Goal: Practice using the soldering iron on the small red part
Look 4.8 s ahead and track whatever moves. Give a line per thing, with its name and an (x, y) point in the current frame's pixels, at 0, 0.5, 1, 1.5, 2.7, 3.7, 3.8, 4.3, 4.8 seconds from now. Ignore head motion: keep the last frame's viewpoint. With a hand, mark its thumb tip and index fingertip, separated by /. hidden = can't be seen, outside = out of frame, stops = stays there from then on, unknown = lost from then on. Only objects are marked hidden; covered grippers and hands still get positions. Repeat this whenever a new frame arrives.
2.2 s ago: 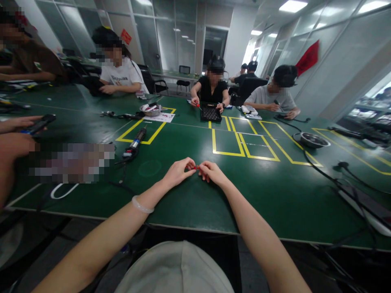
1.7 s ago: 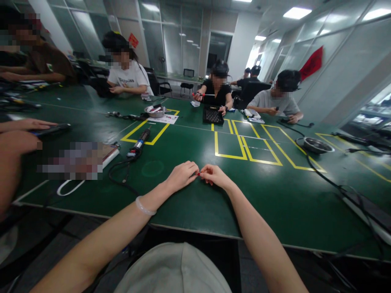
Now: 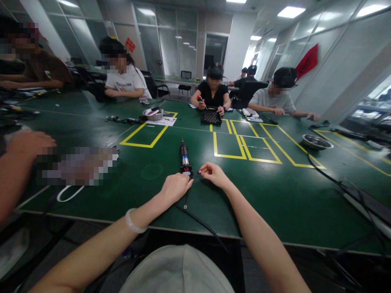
black corded tool with blue label (soldering iron or electric screwdriver): (185, 160) (192, 161) (192, 161) (194, 163) (194, 160) (160, 151) (153, 147) (141, 144) (140, 146)
left hand: (193, 180)/(186, 182) (199, 185)/(193, 187) (199, 185)/(193, 187) (194, 187)/(188, 188) (198, 176)/(196, 162) (162, 163)/(162, 155) (154, 160)/(154, 152) (143, 157)/(138, 149) (164, 154)/(162, 155)
right hand: (202, 175)/(201, 171) (200, 175)/(200, 173) (202, 174)/(199, 173) (200, 179)/(201, 179) (197, 173)/(198, 179) (203, 169)/(204, 177) stops

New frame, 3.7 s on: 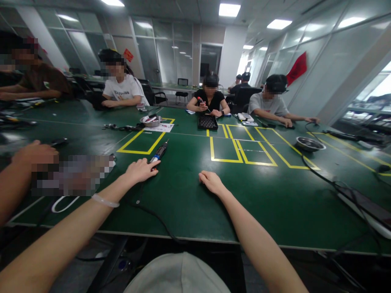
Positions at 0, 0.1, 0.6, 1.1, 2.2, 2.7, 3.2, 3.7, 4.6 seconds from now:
black corded tool with blue label (soldering iron or electric screwdriver): (157, 158) (150, 155) (138, 152) (137, 154) (137, 154) (139, 155) (161, 164) (186, 172) (184, 172)
small red part: hidden hidden hidden hidden (195, 176) (195, 178) (192, 179) (193, 183) (189, 185)
left hand: (159, 170)/(159, 161) (152, 167)/(152, 159) (140, 164)/(136, 156) (160, 161)/(160, 162) (179, 171)/(179, 158) (139, 171)/(130, 178) (170, 183)/(163, 187) (186, 198)/(179, 201) (185, 198)/(179, 202)
right hand: (200, 174)/(201, 182) (200, 174)/(201, 182) (199, 175)/(201, 182) (198, 176)/(200, 182) (196, 179)/(199, 179) (196, 181)/(198, 180) (194, 183)/(194, 180) (191, 187)/(193, 184) (191, 188)/(192, 186)

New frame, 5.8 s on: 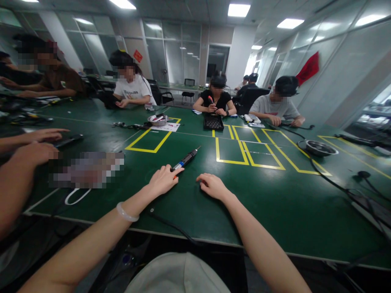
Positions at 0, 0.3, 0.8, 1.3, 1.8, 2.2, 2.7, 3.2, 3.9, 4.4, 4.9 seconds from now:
black corded tool with blue label (soldering iron or electric screwdriver): (181, 164) (162, 156) (143, 151) (144, 151) (147, 151) (158, 157) (181, 165) (188, 166) stops
small red part: (176, 177) (168, 173) (155, 167) (144, 161) (147, 162) (158, 168) (184, 179) (190, 178) (198, 177) (196, 177) (192, 177)
left hand: (179, 177)/(183, 168) (162, 166)/(164, 159) (148, 161)/(144, 152) (147, 162)/(140, 156) (149, 163)/(144, 158) (160, 169)/(156, 164) (183, 181)/(182, 174) (192, 180)/(190, 176) (197, 181)/(201, 175) (178, 175)/(183, 167) (184, 178)/(188, 171)
right hand: (203, 184)/(197, 182) (202, 184)/(198, 182) (202, 184)/(198, 183) (202, 184)/(198, 183) (201, 184)/(198, 183) (201, 184)/(198, 183) (202, 183)/(199, 183) (200, 186)/(195, 179) (199, 176)/(199, 180) (195, 180)/(197, 177) (192, 180)/(195, 181)

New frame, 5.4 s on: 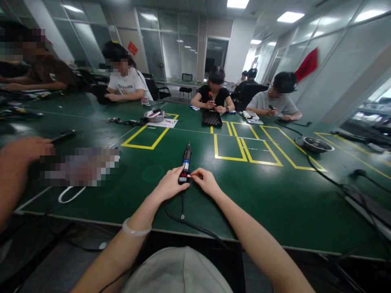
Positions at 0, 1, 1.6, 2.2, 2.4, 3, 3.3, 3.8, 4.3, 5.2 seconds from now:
black corded tool with blue label (soldering iron or electric screwdriver): (186, 164) (182, 161) (142, 146) (142, 146) (141, 148) (141, 148) (141, 148) (139, 148) (150, 150) (190, 165)
small red part: (189, 176) (178, 172) (158, 161) (139, 150) (184, 163) (200, 168) (203, 171) (199, 171) (199, 172) (199, 177)
left hand: (188, 184)/(187, 167) (183, 175)/(183, 166) (145, 158)/(144, 151) (147, 149)/(143, 147) (187, 156)/(188, 158) (201, 171)/(205, 165) (200, 175)/(205, 166) (134, 160)/(124, 160) (161, 165)/(155, 168) (193, 189)/(188, 190)
right hand: (194, 177)/(191, 177) (202, 173)/(197, 173) (202, 173)/(197, 174) (202, 173)/(197, 174) (203, 171)/(199, 171) (201, 169)/(202, 172) (201, 172)/(204, 173) (200, 171)/(203, 172) (200, 172)/(203, 173) (199, 179)/(200, 177)

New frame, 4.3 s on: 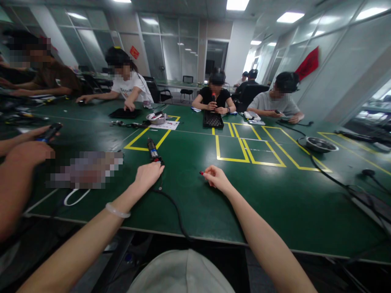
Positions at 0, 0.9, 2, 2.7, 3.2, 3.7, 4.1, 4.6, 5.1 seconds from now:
black corded tool with blue label (soldering iron or electric screwdriver): (154, 152) (193, 167) (193, 166) (193, 166) (176, 157) (147, 149) stops
small red part: (202, 173) (202, 178) (197, 179) (197, 180) hidden hidden hidden (194, 170) (202, 177)
left hand: (164, 167)/(159, 169) (197, 190)/(191, 191) (195, 189)/(190, 191) (195, 184)/(198, 177) (175, 168)/(177, 166) (148, 158)/(149, 155) (145, 158)/(142, 155) (196, 168)/(199, 167) (201, 179)/(203, 178)
right hand: (203, 174)/(206, 174) (202, 181)/(203, 179) (202, 182)/(201, 183) (201, 183)/(198, 182) (205, 181)/(203, 182) (205, 180)/(203, 181) (204, 180)/(203, 181) (203, 174)/(202, 179) (201, 176)/(203, 178)

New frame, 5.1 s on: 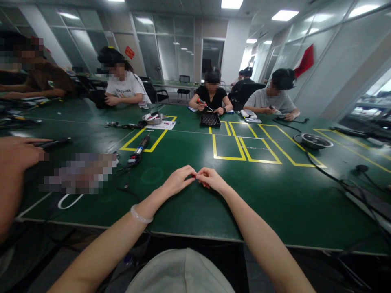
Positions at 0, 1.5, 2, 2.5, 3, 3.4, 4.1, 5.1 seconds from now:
black corded tool with blue label (soldering iron or electric screwdriver): (139, 151) (168, 160) (193, 168) (192, 167) (191, 167) (188, 165) (139, 150) (137, 152)
left hand: (196, 179)/(198, 178) (178, 177)/(169, 182) (198, 191)/(190, 193) (196, 191)/(189, 195) (192, 181)/(191, 168) (189, 177)/(191, 171) (143, 161)/(142, 155) (192, 169)/(195, 165)
right hand: (196, 176)/(198, 177) (198, 178)/(200, 175) (199, 183)/(200, 180) (198, 180)/(199, 179) (197, 181)/(191, 179) (203, 173)/(198, 172) stops

